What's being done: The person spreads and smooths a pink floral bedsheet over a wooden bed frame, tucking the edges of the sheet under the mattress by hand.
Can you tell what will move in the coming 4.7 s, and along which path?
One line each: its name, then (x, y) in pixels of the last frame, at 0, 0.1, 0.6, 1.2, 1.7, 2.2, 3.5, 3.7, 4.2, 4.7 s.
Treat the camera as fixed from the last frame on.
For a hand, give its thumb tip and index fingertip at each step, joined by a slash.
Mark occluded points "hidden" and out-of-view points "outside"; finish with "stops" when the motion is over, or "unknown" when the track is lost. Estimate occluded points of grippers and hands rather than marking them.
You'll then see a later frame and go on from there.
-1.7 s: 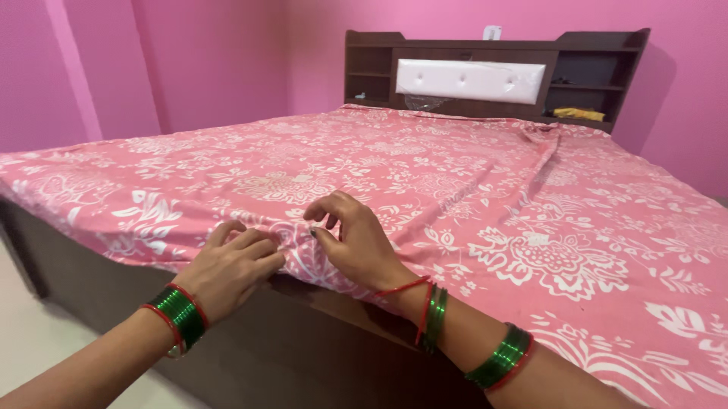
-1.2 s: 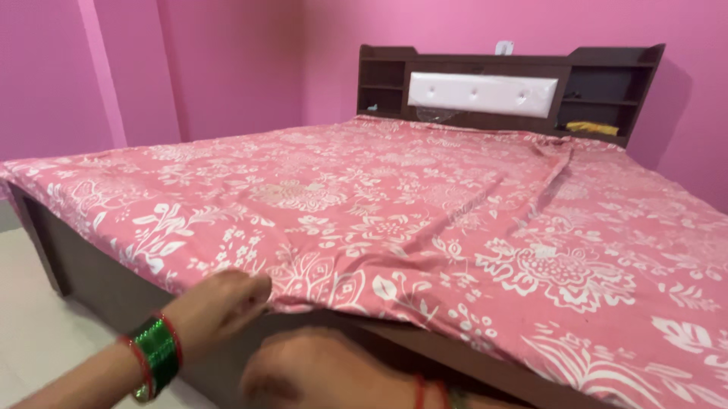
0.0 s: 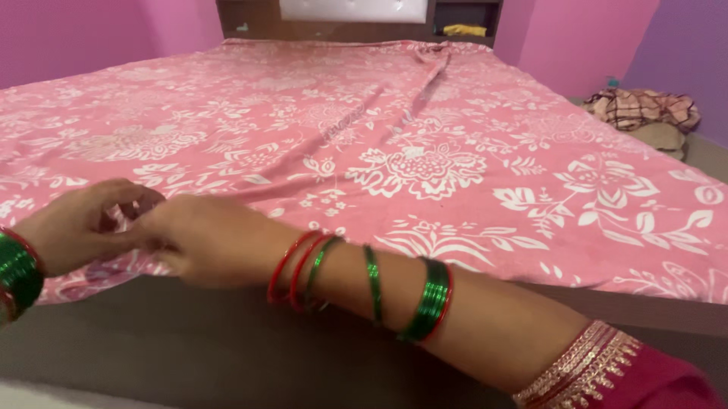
pink floral bedsheet: (307, 134) (312, 138) (307, 121) (309, 121) (306, 123) (317, 127) (325, 126) (333, 126) (343, 129) (389, 137)
left hand: (156, 240)/(160, 209) (157, 238)/(163, 194) (180, 167)/(184, 163) (182, 145)/(192, 137) (163, 163)/(171, 153) (175, 175)/(192, 167) (311, 204)/(325, 193) (333, 252)/(345, 225) (378, 253)/(396, 213) (476, 277)/(497, 232)
right hand: (156, 261)/(151, 255) (182, 246)/(180, 244) (141, 322)/(129, 303) (108, 233)/(117, 240) (115, 235)/(134, 260) (209, 274)/(246, 257) (346, 245)/(335, 224) (384, 270)/(359, 240) (458, 260)/(428, 219) (589, 278)/(557, 251)

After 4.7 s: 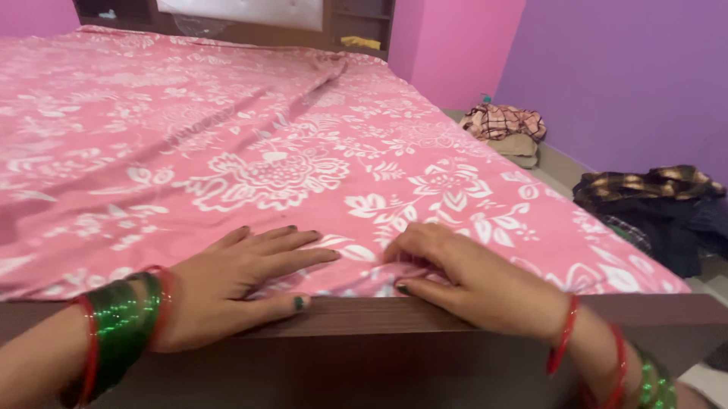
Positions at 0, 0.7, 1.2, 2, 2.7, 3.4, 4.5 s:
pink floral bedsheet: (182, 141) (217, 137) (270, 140) (230, 132) (120, 127) (97, 128) (114, 131)
left hand: (300, 302)/(332, 250) (260, 305)/(293, 251) (437, 284)/(452, 237) (250, 328)/(269, 264) outside (25, 274)/(46, 261) (5, 251)/outside
right hand: (407, 294)/(383, 267) (484, 274)/(471, 264) (515, 285)/(507, 277) (391, 307)/(366, 280) (180, 271)/(172, 264) (182, 275)/(181, 275) (56, 278)/(73, 280)

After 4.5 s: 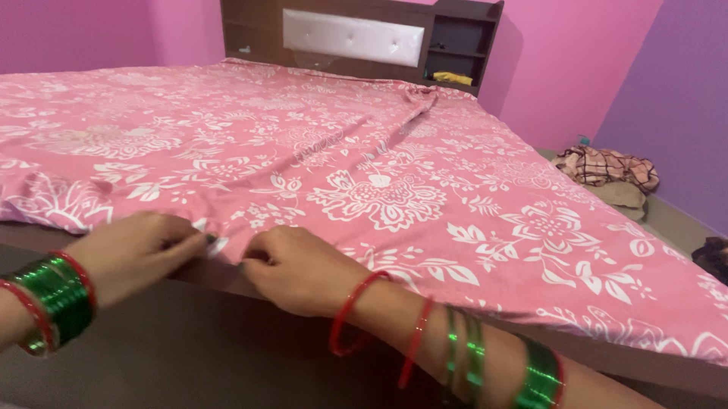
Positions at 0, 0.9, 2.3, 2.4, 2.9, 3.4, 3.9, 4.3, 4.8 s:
pink floral bedsheet: (287, 155) (290, 149) (293, 146) (292, 148) (299, 143) (336, 154) (354, 149) (374, 152) (354, 150)
left hand: (204, 237)/(179, 263) (263, 270)/(252, 273) (351, 240)/(362, 270) (373, 256)/(380, 276) (431, 281)/(398, 301) (483, 320)/(462, 318) (572, 334)/(525, 321) (578, 341)/(527, 323) (629, 396)/(583, 333)
right hand: (250, 263)/(252, 266) (280, 290)/(305, 298) (483, 309)/(472, 302) (468, 310)/(448, 298) (470, 302)/(454, 297) (543, 340)/(541, 339) (630, 338)/(617, 340) outside/(711, 342) (647, 338)/(657, 351)

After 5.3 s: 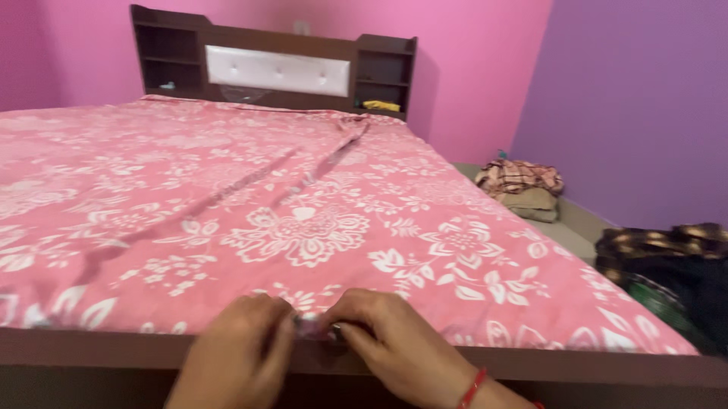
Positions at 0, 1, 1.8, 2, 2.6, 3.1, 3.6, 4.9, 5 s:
pink floral bedsheet: (214, 191) (201, 201) (251, 214) (249, 214) (239, 213) (230, 213) (214, 218) (162, 194) (170, 188)
left hand: (293, 319)/(290, 308) (265, 313)/(265, 305) (274, 315)/(276, 292) (274, 317)/(274, 292) (268, 312)/(275, 295) (238, 322)/(227, 331) (250, 307)/(231, 336) (91, 323)/(89, 336) (89, 321)/(89, 328)
right hand: (343, 331)/(330, 326) (327, 339)/(327, 331) (332, 335)/(328, 323) (340, 340)/(332, 330) (260, 362)/(289, 353) (243, 358)/(256, 352) (217, 353)/(248, 363) (102, 319)/(122, 332) (93, 327)/(121, 336)

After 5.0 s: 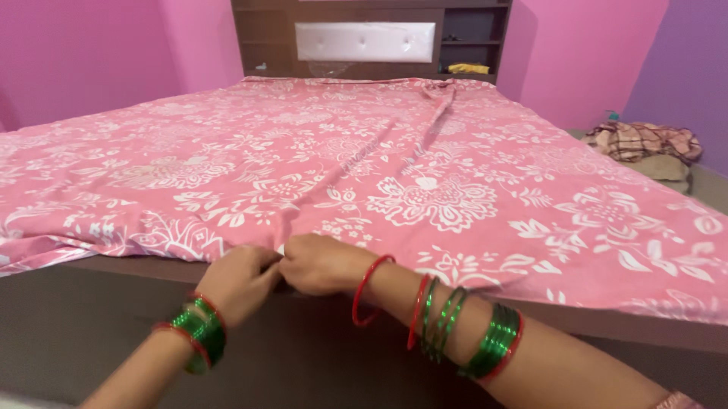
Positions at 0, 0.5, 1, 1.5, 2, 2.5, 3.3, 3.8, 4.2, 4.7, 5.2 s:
pink floral bedsheet: (328, 159) (319, 170) (328, 177) (332, 170) (331, 175) (337, 165) (331, 170) (345, 172) (358, 182) (371, 170) (366, 162)
left hand: (281, 265)/(276, 272) (240, 244)/(246, 250) (221, 251)/(221, 267) (220, 250)/(214, 274) (214, 256)/(215, 279) (221, 255)/(222, 268) (217, 260)/(219, 271) (223, 263)/(219, 275) unknown
right hand: (285, 270)/(299, 278) (251, 262)/(265, 278) (222, 285)/(227, 279) (231, 278)/(233, 278) (276, 241)/(280, 244) (186, 231)/(195, 257) (187, 238)/(175, 232) (283, 262)/(310, 246) (358, 244)/(358, 210) (363, 292)/(353, 279) (429, 264)/(408, 250)

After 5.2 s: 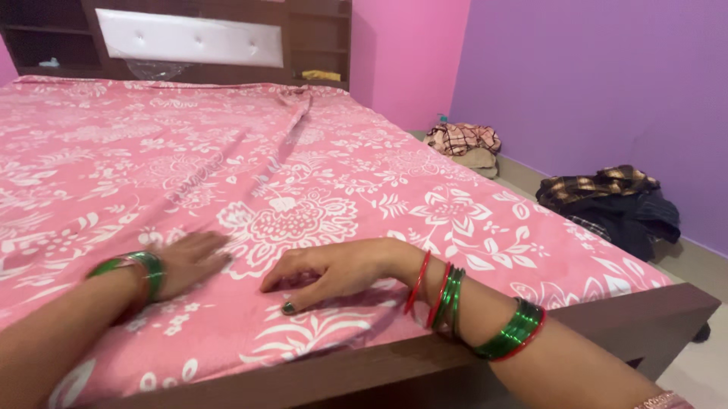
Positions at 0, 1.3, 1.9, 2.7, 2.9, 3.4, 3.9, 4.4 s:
pink floral bedsheet: (191, 182) (176, 186) (165, 190) (167, 186) (169, 179) (163, 184) (167, 185) (169, 180)
left hand: (231, 258)/(229, 235) (86, 236)/(54, 260) (38, 229)/(27, 222) (36, 235)/(20, 234) (39, 239)/(23, 240) (12, 263)/outside outside outside
right hand: (288, 311)/(262, 293) (192, 351)/(170, 315) (186, 348)/(165, 312) (39, 276)/(48, 229) (28, 279)/(55, 244) (25, 279)/(42, 250) (27, 279)/(40, 258) (38, 271)/(57, 252)

